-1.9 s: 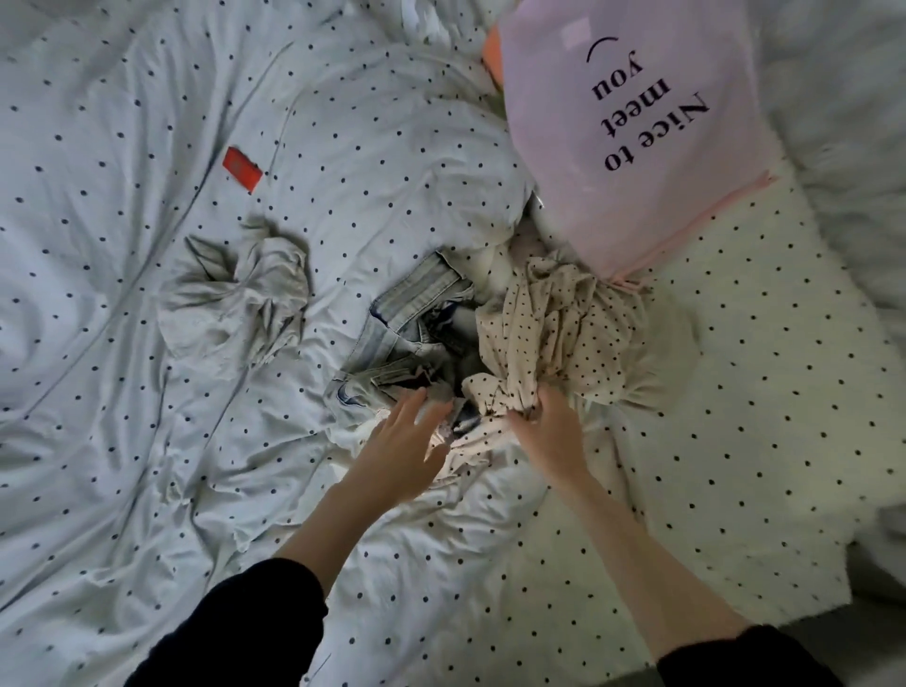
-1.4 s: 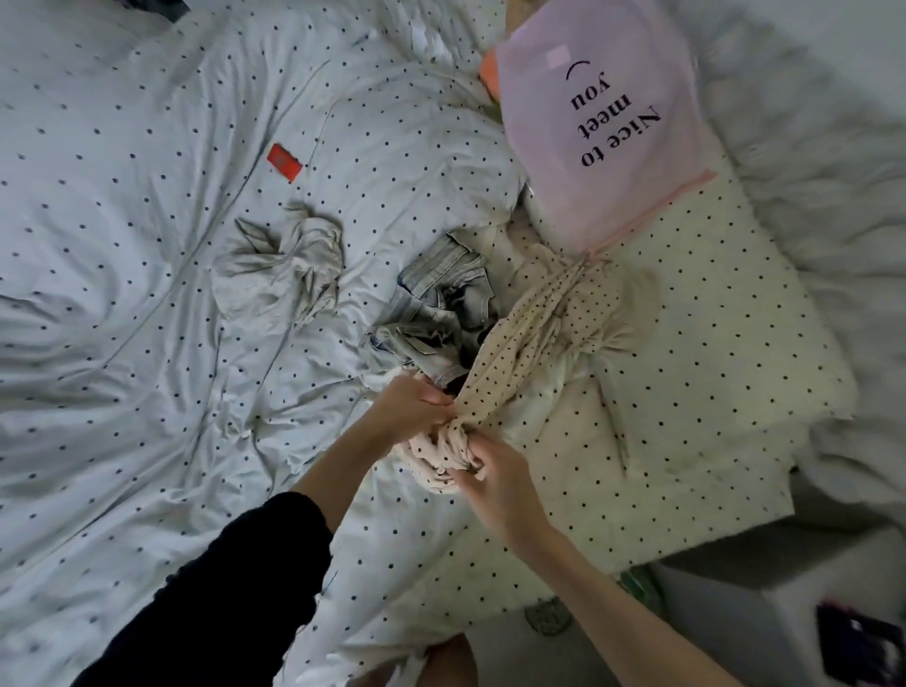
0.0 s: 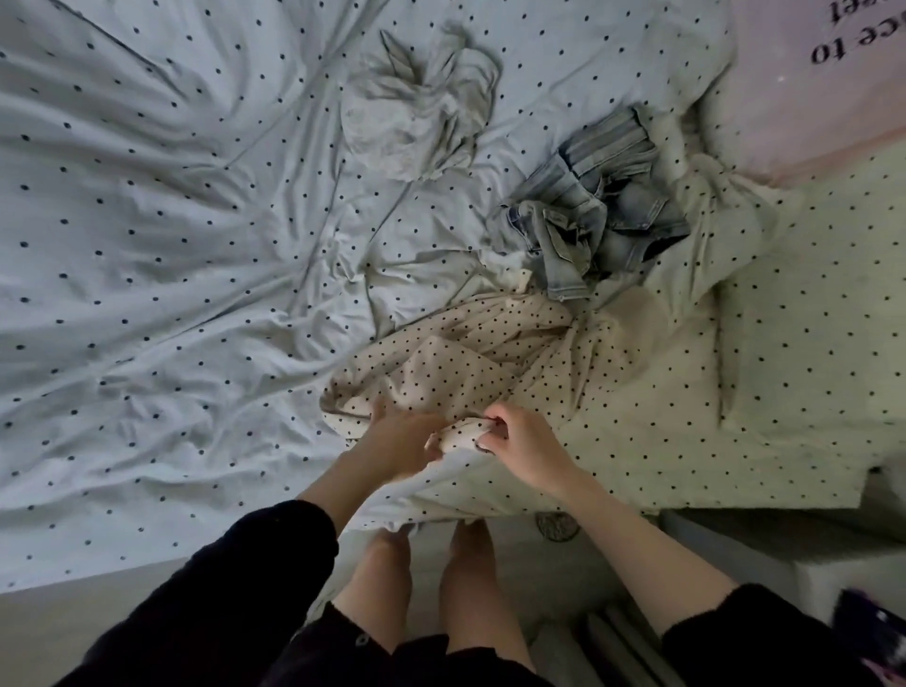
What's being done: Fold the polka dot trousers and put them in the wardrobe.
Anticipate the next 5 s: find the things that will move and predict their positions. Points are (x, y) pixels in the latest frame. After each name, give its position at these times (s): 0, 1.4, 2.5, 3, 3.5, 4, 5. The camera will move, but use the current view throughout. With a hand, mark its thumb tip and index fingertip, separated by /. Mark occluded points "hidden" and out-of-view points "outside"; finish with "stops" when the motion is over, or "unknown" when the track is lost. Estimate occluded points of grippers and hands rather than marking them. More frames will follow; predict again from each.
beige polka dot trousers: (481, 361) (454, 355) (431, 374) (368, 374) (300, 321) hidden hidden
left hand: (442, 449)/(449, 423) (446, 365)/(449, 323) (383, 351)/(384, 289) (225, 314)/(238, 297) outside unknown
right hand: (479, 433)/(480, 420) (564, 373)/(561, 367) (498, 366)/(512, 360) (467, 343)/(463, 332) (440, 39)/(452, 80) unknown

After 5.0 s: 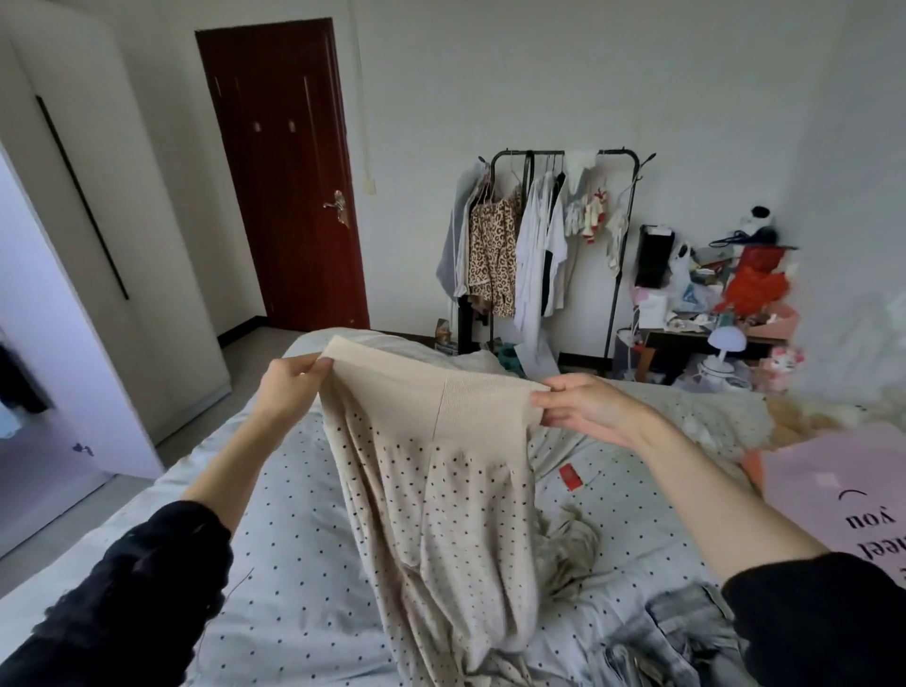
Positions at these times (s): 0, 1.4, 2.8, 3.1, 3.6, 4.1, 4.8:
beige polka dot trousers: (446, 503) (461, 572) (432, 554) (434, 554) (435, 586) (478, 629) (293, 589)
left hand: (327, 359)/(329, 372) (452, 426)/(475, 431) (426, 429)/(421, 426) (415, 419)/(415, 430) (394, 460)/(389, 468) (427, 585)/(413, 541) (197, 556)/(165, 512)
right hand: (525, 405)/(517, 395) (476, 447)/(465, 436) (441, 471)/(427, 460) (443, 441)/(423, 444) (442, 489)/(444, 489) (466, 510)/(466, 490) (255, 491)/(248, 481)

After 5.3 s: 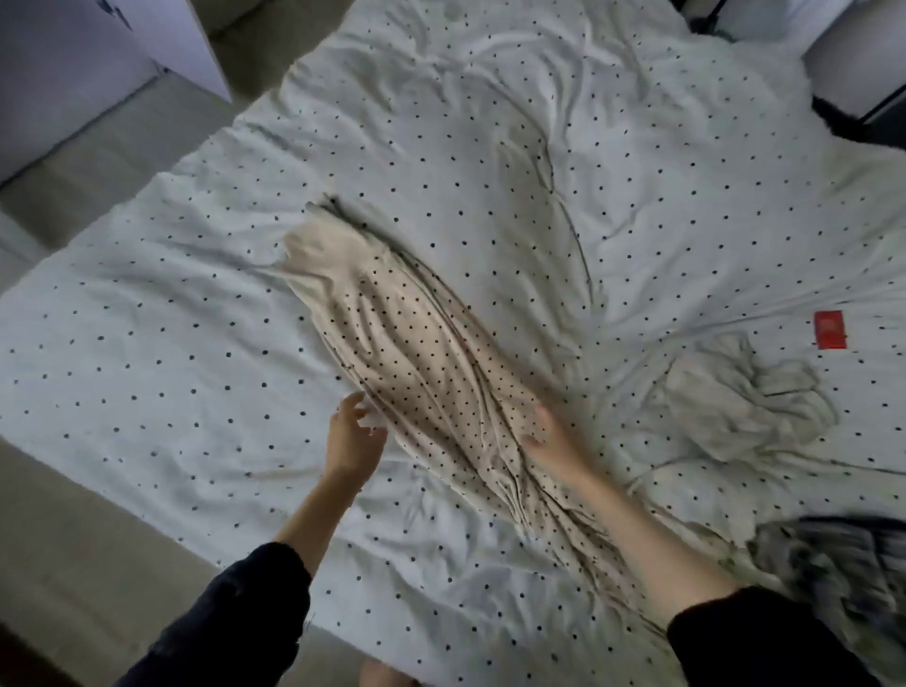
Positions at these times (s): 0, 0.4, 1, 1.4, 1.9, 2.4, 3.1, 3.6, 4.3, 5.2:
beige polka dot trousers: (453, 397) (490, 429) (537, 482) (571, 513) (594, 533) (610, 550) (604, 560) (625, 571) (721, 642) (625, 574)
left hand: (379, 429)/(362, 394) (504, 516)/(504, 498) (618, 579)/(610, 588) (661, 605)/(663, 618) (710, 646)/(722, 657) (689, 646)/(703, 664) (713, 648)/(702, 654) (774, 678)/(749, 639) (879, 636)/(860, 637) (676, 672)/(715, 661)
right hand: (517, 432)/(529, 400) (610, 555)/(614, 530) (691, 628)/(698, 604) (724, 685)/outside (772, 686)/(756, 663) outside outside outside outside outside

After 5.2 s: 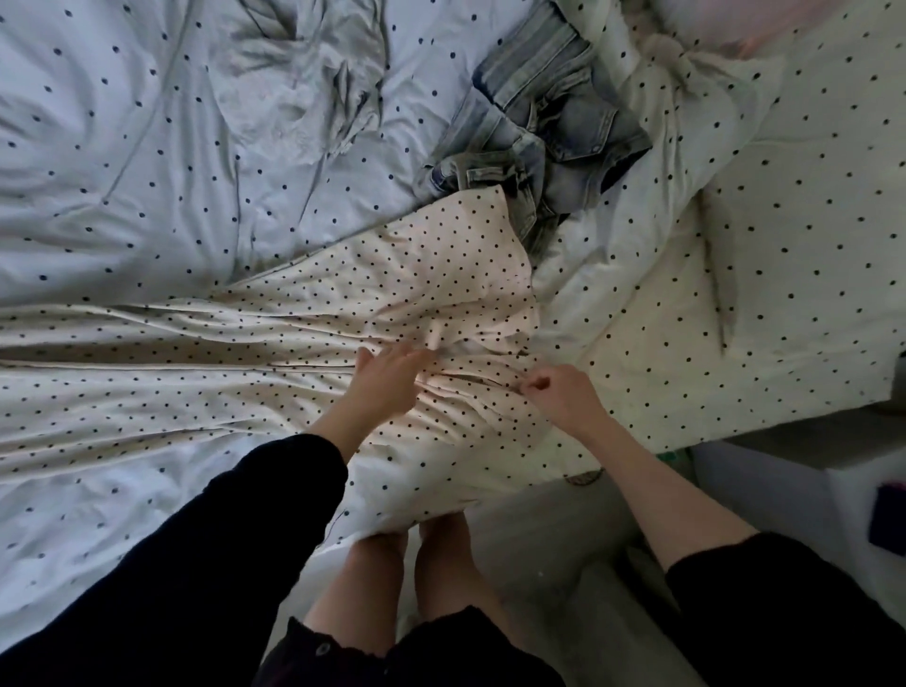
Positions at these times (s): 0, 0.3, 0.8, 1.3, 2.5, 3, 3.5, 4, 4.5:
beige polka dot trousers: (290, 361) (277, 355) (207, 347) (256, 328) (204, 380) (180, 385) (117, 376) (73, 387) (32, 390)
left hand: (415, 381)/(445, 338) (366, 387)/(381, 371) (324, 268)/(325, 262) (380, 373)/(371, 319) (334, 396)/(351, 370) (84, 377)/(116, 349) outside/(13, 298) outside outside
right hand: (518, 384)/(516, 385) (510, 391)/(522, 371) (531, 221)/(528, 225) (504, 295)/(527, 270) (520, 328)/(542, 288) (247, 351)/(247, 340) (260, 300)/(270, 280) outside outside

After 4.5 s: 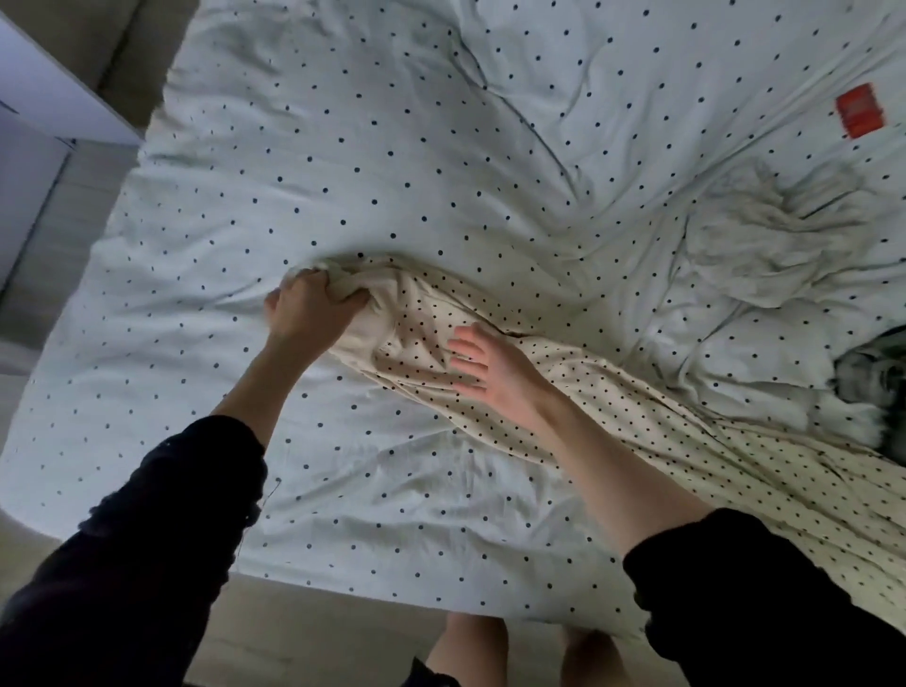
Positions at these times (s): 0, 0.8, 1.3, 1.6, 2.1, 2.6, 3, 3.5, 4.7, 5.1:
beige polka dot trousers: (587, 397) (734, 482) (713, 475) (748, 479) (840, 509) (821, 512) (867, 520) outside outside outside
left hand: (363, 290)/(336, 298) (662, 487)/(662, 478) (532, 394)/(496, 375) (580, 396)/(563, 388) outside/(896, 505) (710, 473)/(656, 442) (779, 481)/(764, 459) outside (889, 483)/(866, 478) (886, 492)/(876, 491)
right hand: (465, 327)/(452, 335) (735, 480)/(713, 473) (629, 453)/(627, 436) (686, 429)/(648, 435) outside (796, 538)/(781, 499) (865, 530)/(831, 526) outside outside outside

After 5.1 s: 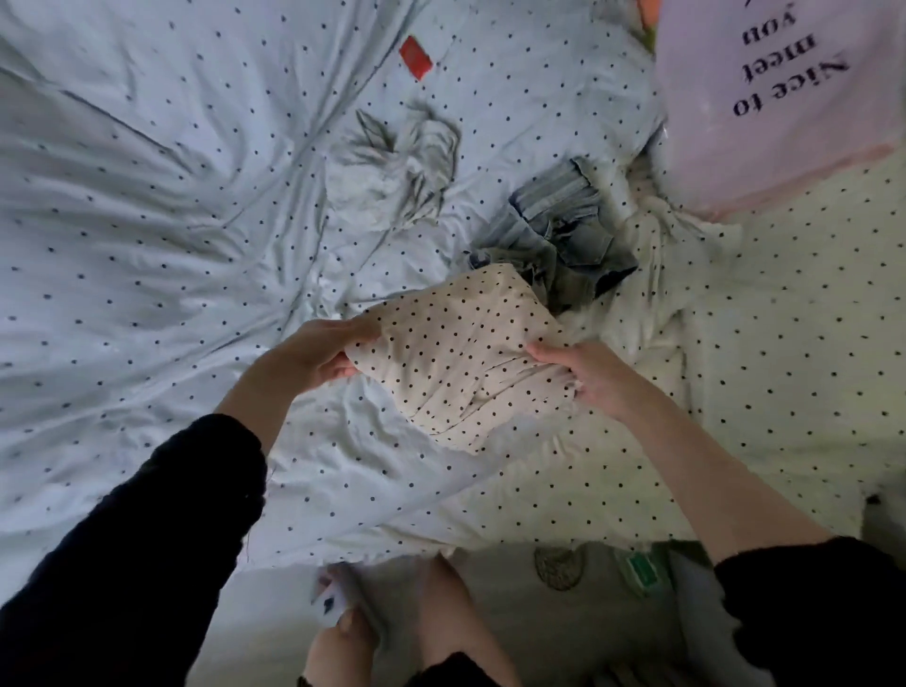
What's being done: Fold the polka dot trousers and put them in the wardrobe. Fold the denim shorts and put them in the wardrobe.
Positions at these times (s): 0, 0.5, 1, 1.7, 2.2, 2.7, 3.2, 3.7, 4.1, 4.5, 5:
beige polka dot trousers: (460, 354) outside hidden hidden hidden hidden hidden hidden hidden hidden hidden
left hand: (380, 338)/(378, 340) outside unknown
right hand: (522, 346)/(535, 365) outside outside unknown

